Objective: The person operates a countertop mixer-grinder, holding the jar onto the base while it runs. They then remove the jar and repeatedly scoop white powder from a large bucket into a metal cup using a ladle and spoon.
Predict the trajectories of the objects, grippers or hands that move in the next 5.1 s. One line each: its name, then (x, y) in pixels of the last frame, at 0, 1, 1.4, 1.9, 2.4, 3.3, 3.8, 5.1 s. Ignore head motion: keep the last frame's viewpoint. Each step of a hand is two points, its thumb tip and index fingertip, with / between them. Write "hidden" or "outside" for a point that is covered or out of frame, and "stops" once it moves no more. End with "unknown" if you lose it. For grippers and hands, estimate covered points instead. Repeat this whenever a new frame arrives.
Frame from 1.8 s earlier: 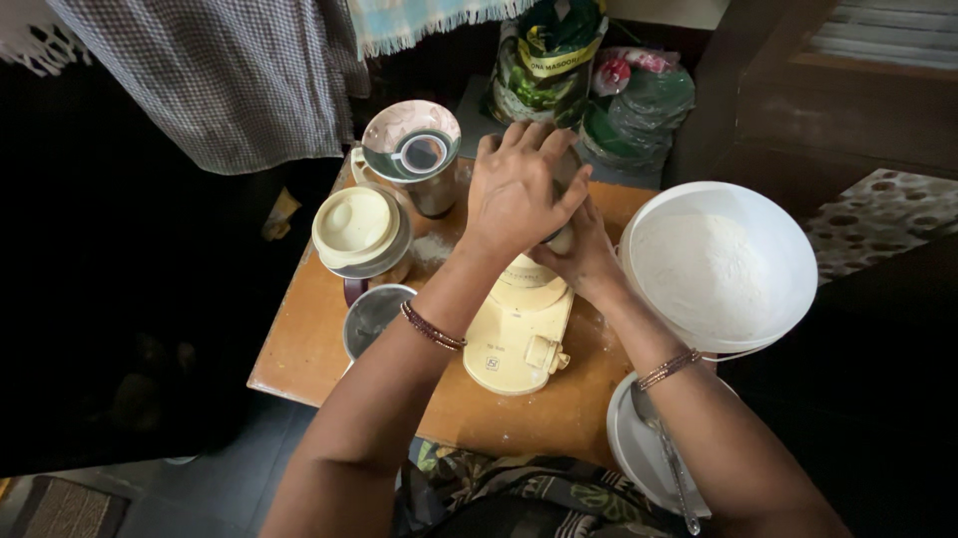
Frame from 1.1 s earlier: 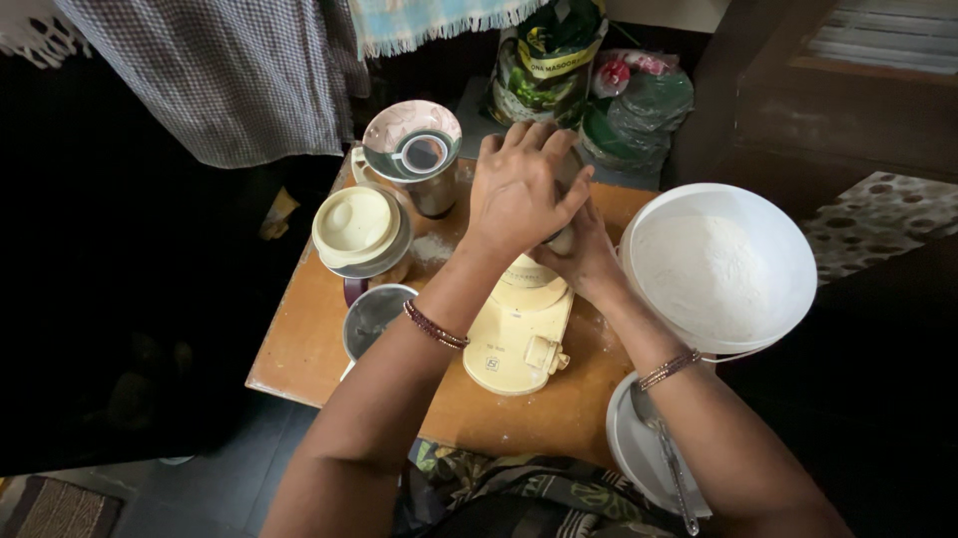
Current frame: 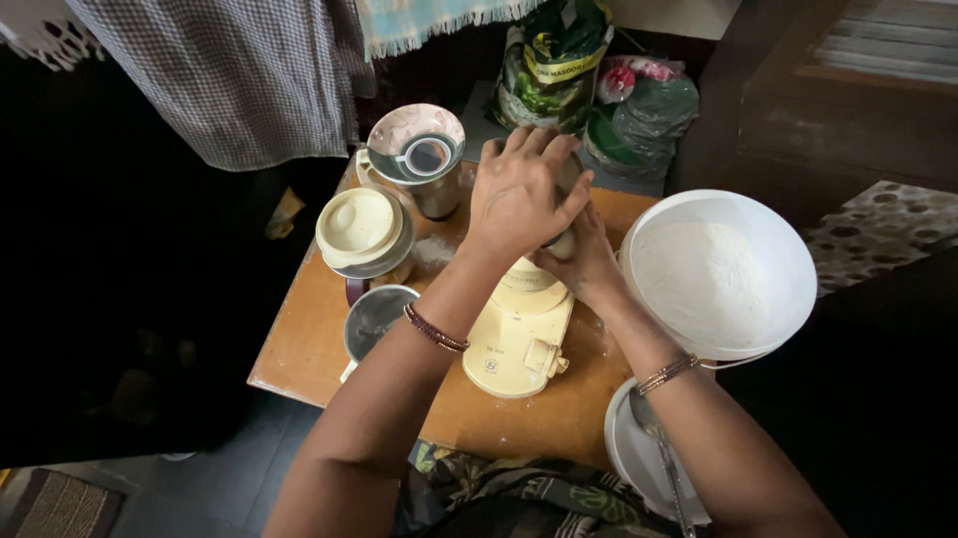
small steel grinder jar with cream handle: (554, 238) (554, 236) (545, 215) (552, 221) (548, 223) (544, 227) (537, 211) (527, 209)
left hand: (586, 179)/(571, 141) (588, 176)/(571, 141) (551, 137)/(550, 115) (573, 151)/(570, 139) (586, 163)/(565, 153) (584, 160)/(565, 149) (549, 128)/(555, 119) (501, 102)/(533, 138)
right hand: (525, 254)/(555, 187) (524, 252)/(555, 185) (523, 248)/(558, 184) (525, 253)/(549, 195) (554, 323)/(589, 265) (561, 371)/(561, 362) (558, 276)/(595, 224) (489, 225)/(567, 183)

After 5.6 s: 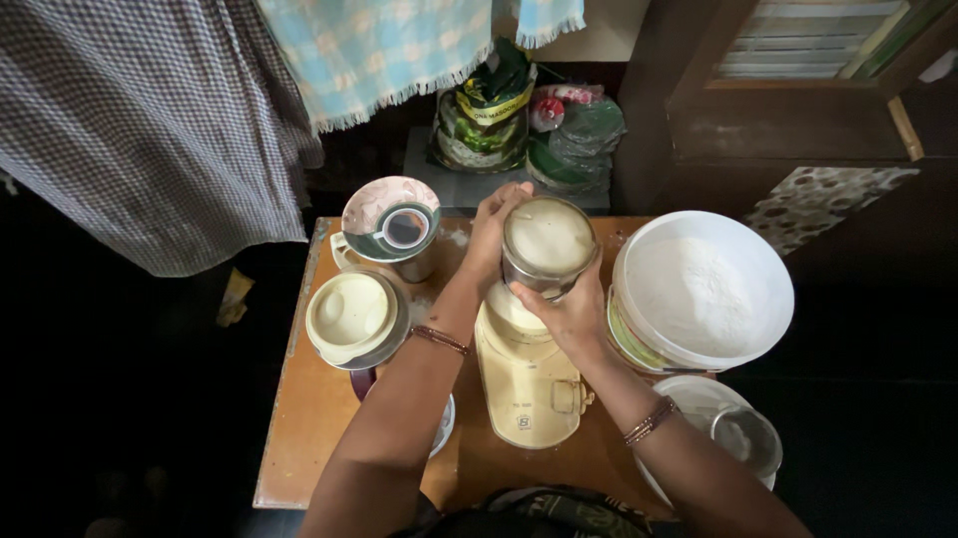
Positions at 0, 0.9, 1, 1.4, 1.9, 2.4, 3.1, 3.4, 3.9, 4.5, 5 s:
small steel grinder jar with cream handle: (545, 265) (618, 358) (644, 384) (671, 451) (647, 447) (625, 438) (622, 426) stops
clear round jar lid: (548, 238) (612, 347) (638, 376) (660, 443) (647, 442) (625, 432) (637, 408) (625, 420) (624, 421) (585, 405) (519, 392)
left hand: (525, 187)/(532, 198) (591, 284)/(570, 312) (608, 317)/(597, 341) (626, 403)/(615, 430) (612, 430)/(610, 445) (590, 430)/(587, 453) (603, 454)/(585, 440) (603, 454)/(585, 444) (602, 452)/(585, 440) (581, 477)/(562, 415) (506, 430)/(516, 401)
right hand: (513, 286)/(572, 229) (612, 411)/(621, 311) (636, 442)/(641, 327) (683, 533)/(667, 377) (632, 491)/(616, 412) (615, 472)/(593, 414) (631, 430)/(611, 385) (609, 457)/(602, 397) (602, 452)/(595, 394) (626, 382)/(582, 370) (648, 438)/(645, 427)

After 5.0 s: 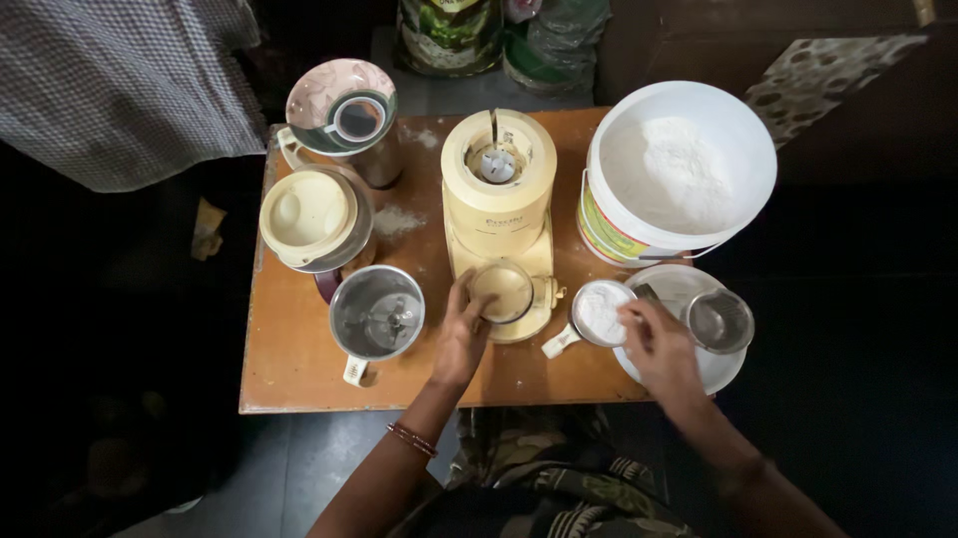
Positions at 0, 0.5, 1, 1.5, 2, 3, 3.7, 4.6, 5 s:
small steel grinder jar with cream handle: (603, 312) (603, 312) (602, 311) (612, 309) (636, 322) (664, 233) (652, 236) (660, 234) (660, 235)
steel spoon with forked tip: (659, 317) (662, 336) (695, 349) (736, 322) (890, 330) outside (890, 169) outside (893, 209)
left hand: (485, 323)/(494, 294) (511, 340)/(514, 294) (568, 352)/(564, 336) (592, 340)/(566, 330) (612, 349)/(593, 325) (638, 275)/(605, 260) stops
right hand: (625, 320)/(622, 311) (661, 363)/(657, 342) (734, 370)/(732, 346) (700, 321)/(694, 308) (744, 319)/(716, 303) (759, 268)/(753, 245) (800, 224)/(789, 199) (786, 243)/(769, 219) (754, 258)/(745, 234)

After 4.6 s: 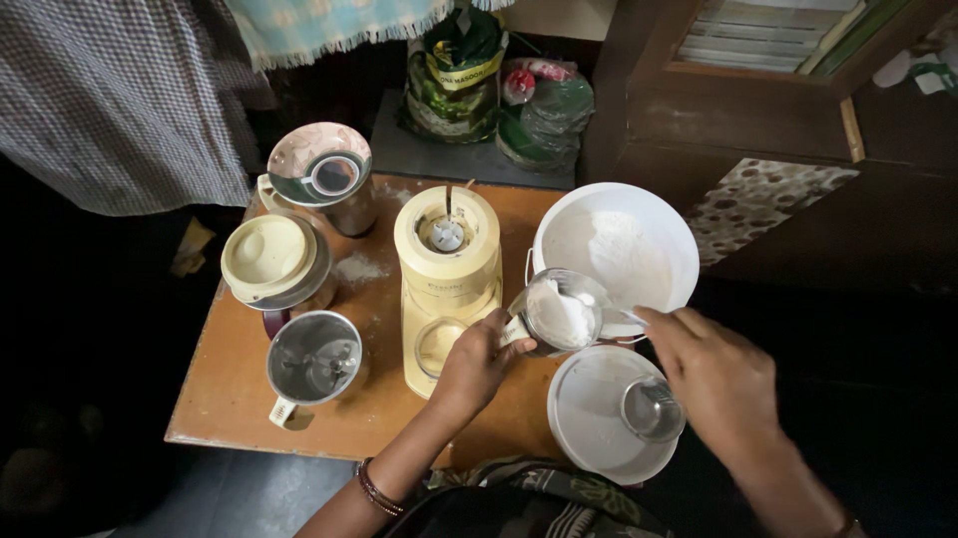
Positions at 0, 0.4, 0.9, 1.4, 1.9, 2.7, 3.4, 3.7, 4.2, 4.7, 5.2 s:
steel spoon with forked tip: (618, 315) (620, 324) (647, 292) (671, 263) (617, 323) (630, 304) (673, 246) (635, 313) (608, 312) (603, 316) (668, 280)
right hand: (650, 335)/(640, 312) (635, 344)/(633, 321) (680, 329)/(669, 301) (702, 300)/(699, 278) (652, 343)/(634, 315) (666, 328)/(653, 309) (710, 289)/(709, 267) (675, 348)/(669, 314) (657, 330)/(651, 314) (628, 335)/(617, 306) (718, 315)/(713, 292)

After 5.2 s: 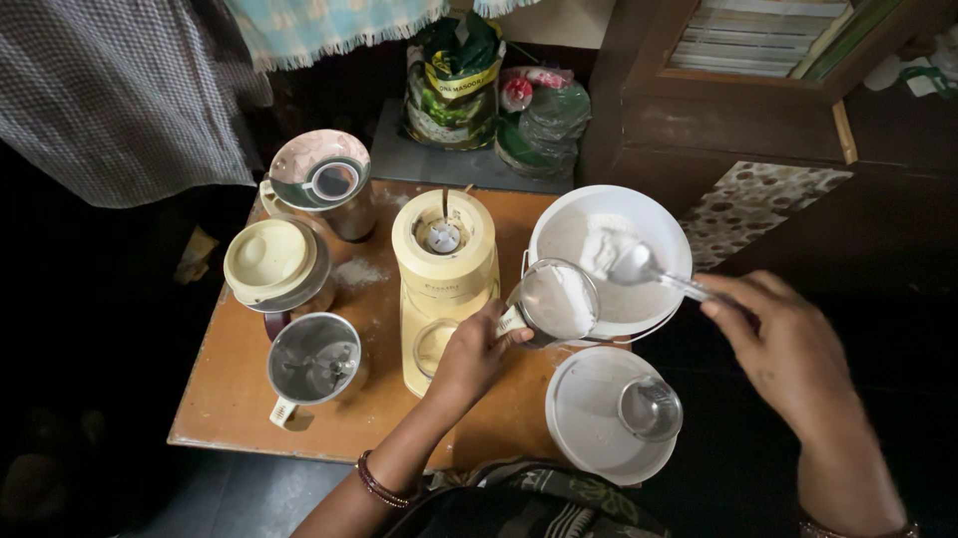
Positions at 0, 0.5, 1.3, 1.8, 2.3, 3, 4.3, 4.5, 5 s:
steel spoon with forked tip: (662, 276) (686, 253) (611, 314) (619, 315) (611, 329) (629, 294) (635, 255) (659, 235) (652, 285)
right hand: (710, 311)/(705, 288) (732, 294)/(728, 279) (649, 330)/(641, 314) (649, 340)/(646, 313) (634, 348)/(625, 321) (675, 318)/(672, 303) (688, 265)/(663, 258) (699, 256)/(681, 247) (717, 288)/(681, 287)

